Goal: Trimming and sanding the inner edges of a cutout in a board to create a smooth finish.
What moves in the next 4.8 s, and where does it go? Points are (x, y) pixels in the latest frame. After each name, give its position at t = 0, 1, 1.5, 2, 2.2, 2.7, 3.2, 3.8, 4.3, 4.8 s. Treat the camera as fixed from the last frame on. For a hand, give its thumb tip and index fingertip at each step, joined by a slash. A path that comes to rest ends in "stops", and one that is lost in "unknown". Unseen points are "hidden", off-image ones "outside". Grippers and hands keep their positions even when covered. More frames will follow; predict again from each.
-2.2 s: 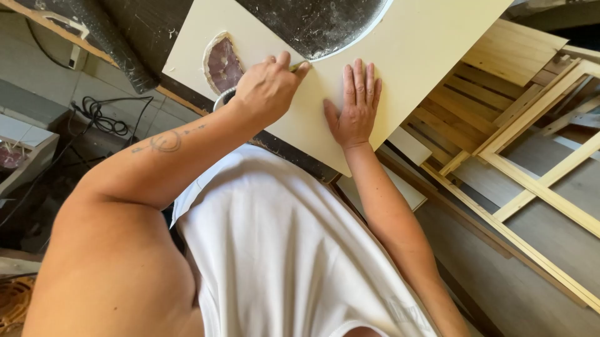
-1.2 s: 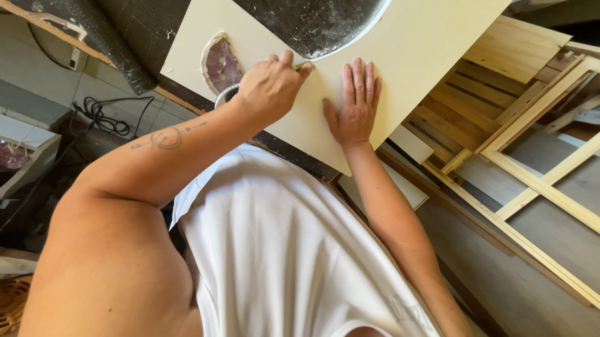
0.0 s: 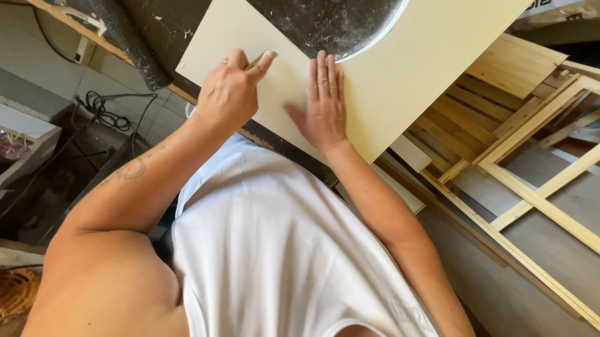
utility knife with looped grey handle: (232, 84) (243, 74) (247, 78) (249, 82) (247, 78) (243, 78) (225, 116) (184, 137) (167, 89) (230, 103)
left hand: (245, 80)/(270, 51) (258, 73)/(272, 34) (259, 77)/(275, 39) (258, 77)/(275, 40) (255, 76)/(269, 36) (251, 76)/(267, 35) (236, 106)/(255, 78) (198, 125)/(207, 98) (181, 86)/(180, 49) (251, 100)/(263, 68)
right hand: (280, 104)/(313, 62) (283, 89)/(304, 52) (291, 97)/(309, 58) (292, 96)/(308, 59) (291, 97)/(308, 59) (289, 96)/(308, 57) (270, 90)/(294, 44) (207, 105)/(188, 59) (267, 119)/(275, 80) (347, 148)/(375, 129)

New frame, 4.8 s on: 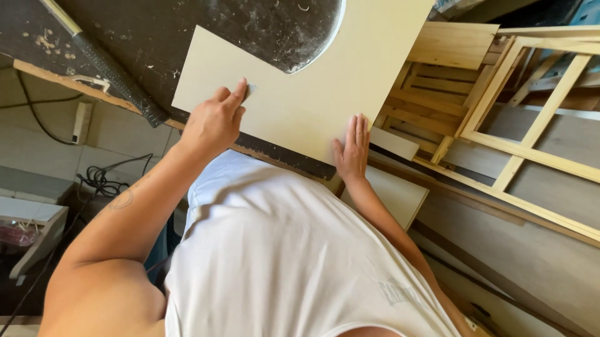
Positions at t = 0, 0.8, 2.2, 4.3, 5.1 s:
utility knife with looped grey handle: (223, 116) (382, 171) (340, 82) outside outside
left hand: (241, 109)/(244, 81) (392, 168)/(397, 146) (338, 67)/(316, 48) outside outside
right hand: (334, 139)/(353, 115) (418, 170)/(414, 162) (375, 4)/outside outside outside

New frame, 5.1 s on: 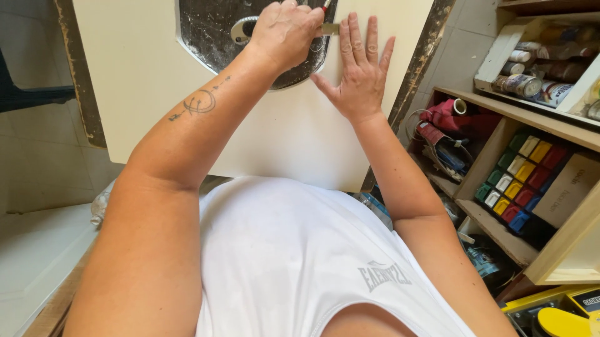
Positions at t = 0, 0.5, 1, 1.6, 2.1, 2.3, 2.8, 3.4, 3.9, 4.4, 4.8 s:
utility knife with looped grey handle: (283, 31) (282, 29) (282, 44) (284, 36) (284, 42) (283, 42) (284, 41) (284, 46) (283, 50) (283, 50) (281, 55)
left hand: (307, 31)/(310, 27) (302, 35)/(310, 32) (307, 39)/(311, 38) (309, 36)/(311, 36) (309, 40)/(310, 40) (310, 39)/(312, 40) (308, 42)/(311, 42) (310, 45)/(310, 46) (313, 49)/(310, 49) (313, 50)/(309, 51) (311, 54)/(307, 56)
right hand: (307, 71)/(343, 20) (307, 73)/(342, 23) (306, 83)/(341, 33) (308, 76)/(343, 28) (307, 81)/(341, 33) (307, 83)/(342, 34) (307, 83)/(342, 35) (306, 87)/(341, 39) (306, 92)/(340, 44) (305, 94)/(338, 47) (304, 96)/(337, 50)

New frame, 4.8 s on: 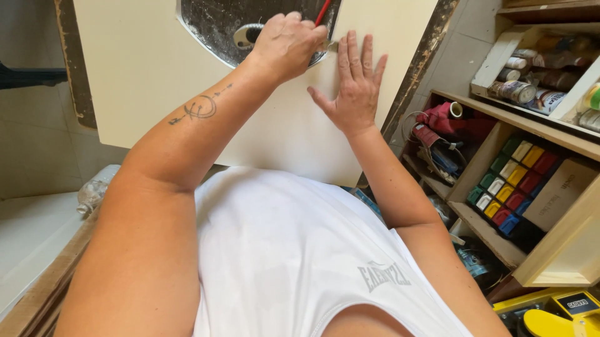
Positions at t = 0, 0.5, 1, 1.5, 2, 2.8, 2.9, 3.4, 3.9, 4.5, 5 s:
utility knife with looped grey handle: (285, 42) (249, 37) (292, 78) (298, 74) (298, 72) (299, 67) (300, 65) (298, 69) (300, 58) stops
left hand: (316, 43)/(312, 45) (270, 21)/(257, 28) (310, 80)/(325, 47) (306, 82)/(325, 44) (304, 76)/(322, 41) (307, 71)/(324, 38) (308, 69)/(325, 36) (307, 70)/(324, 38) (312, 60)/(332, 25) (310, 62)/(331, 31) (310, 61)/(326, 40)
right hand: (306, 86)/(343, 40) (302, 77)/(333, 35) (311, 91)/(328, 57) (312, 88)/(328, 52) (312, 88)/(326, 49) (314, 86)/(327, 46) (315, 85)/(328, 45) (312, 88)/(327, 47) (315, 78)/(338, 37) (313, 74)/(337, 34) (314, 70)/(348, 33)

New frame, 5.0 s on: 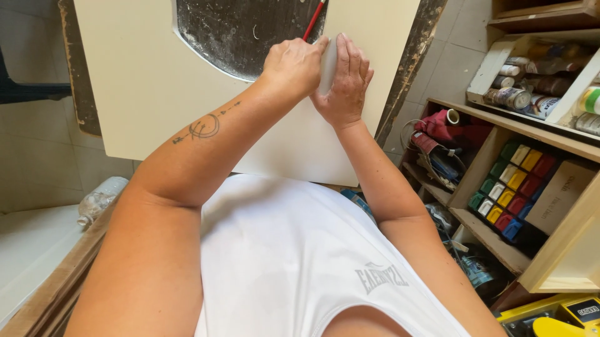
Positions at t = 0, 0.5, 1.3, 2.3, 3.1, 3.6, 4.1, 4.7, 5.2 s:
utility knife with looped grey handle: (294, 61) (288, 59) (286, 53) (294, 70) (296, 67) (294, 75) (293, 73) (276, 55) (278, 33)
left hand: (305, 67)/(320, 47) (300, 69)/(322, 32) (297, 66)/(317, 42) (306, 69)/(324, 39) (308, 68)/(322, 38) (308, 73)/(322, 44) (309, 72)/(322, 42) (305, 47)/(295, 46) (298, 32)/(305, 31)
right hand: (308, 75)/(340, 39) (306, 74)/(341, 39) (307, 73)/(339, 38) (314, 82)/(325, 51) (315, 85)/(323, 48) (310, 88)/(325, 47) (310, 86)/(324, 45) (313, 68)/(343, 37) (321, 47)/(334, 14)

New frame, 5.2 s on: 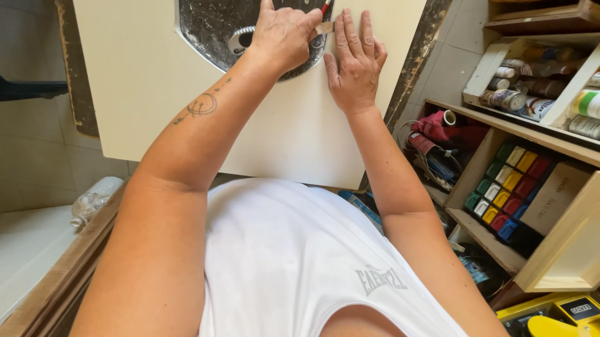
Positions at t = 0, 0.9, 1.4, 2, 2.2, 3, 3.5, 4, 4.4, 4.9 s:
utility knife with looped grey handle: (280, 36) (282, 36) (283, 37) (284, 42) (284, 37) (285, 39) (286, 50) (285, 37) (287, 30) (286, 38)
left hand: (301, 35)/(308, 33) (303, 37)/(310, 38) (302, 43)/(312, 41) (306, 45)/(313, 43) (305, 41)/(312, 41) (308, 49)/(314, 45) (306, 55)/(312, 54) (305, 41)/(313, 40) (307, 37)/(316, 35) (308, 41)/(314, 41)
right hand: (324, 50)/(337, 18) (310, 59)/(338, 20) (311, 59)/(339, 22) (311, 59)/(339, 23) (312, 57)/(340, 22) (314, 58)/(340, 25) (318, 61)/(338, 34) (311, 58)/(342, 22) (312, 55)/(343, 18) (314, 56)/(343, 23)

